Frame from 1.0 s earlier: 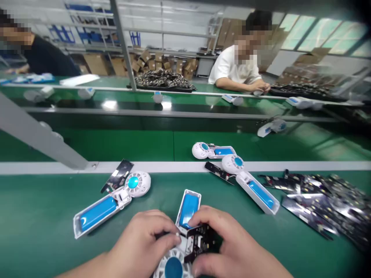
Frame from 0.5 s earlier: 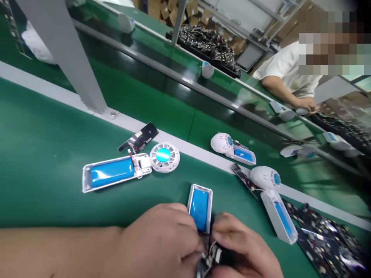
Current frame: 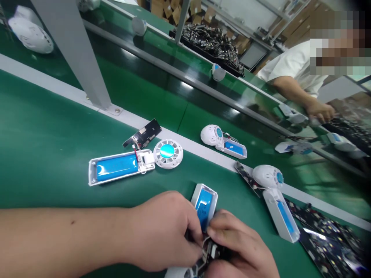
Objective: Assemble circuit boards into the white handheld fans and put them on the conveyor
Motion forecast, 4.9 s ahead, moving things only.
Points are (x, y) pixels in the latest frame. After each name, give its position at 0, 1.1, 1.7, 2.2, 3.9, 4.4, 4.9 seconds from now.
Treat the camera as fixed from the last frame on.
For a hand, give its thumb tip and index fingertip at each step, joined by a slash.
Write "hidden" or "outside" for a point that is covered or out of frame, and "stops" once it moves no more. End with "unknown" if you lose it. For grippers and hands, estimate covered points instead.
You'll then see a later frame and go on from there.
white handheld fan with blue battery and wired circuit board: (196, 238) (199, 225) hidden hidden hidden hidden hidden
white handheld fan with blue battery and wired circuit board: (223, 141) (223, 141) (223, 141) (168, 116) (186, 198) (181, 200) (174, 222)
left hand: (195, 250)/(193, 266) (197, 245)/(188, 250) (215, 60)/(204, 50) (190, 118)/(187, 114) (227, 249)/(208, 223) (220, 210)/(211, 202) (222, 235)/(218, 247)
right hand: (205, 270)/(210, 236) (211, 240)/(213, 221) (241, 213)/(265, 192) unknown

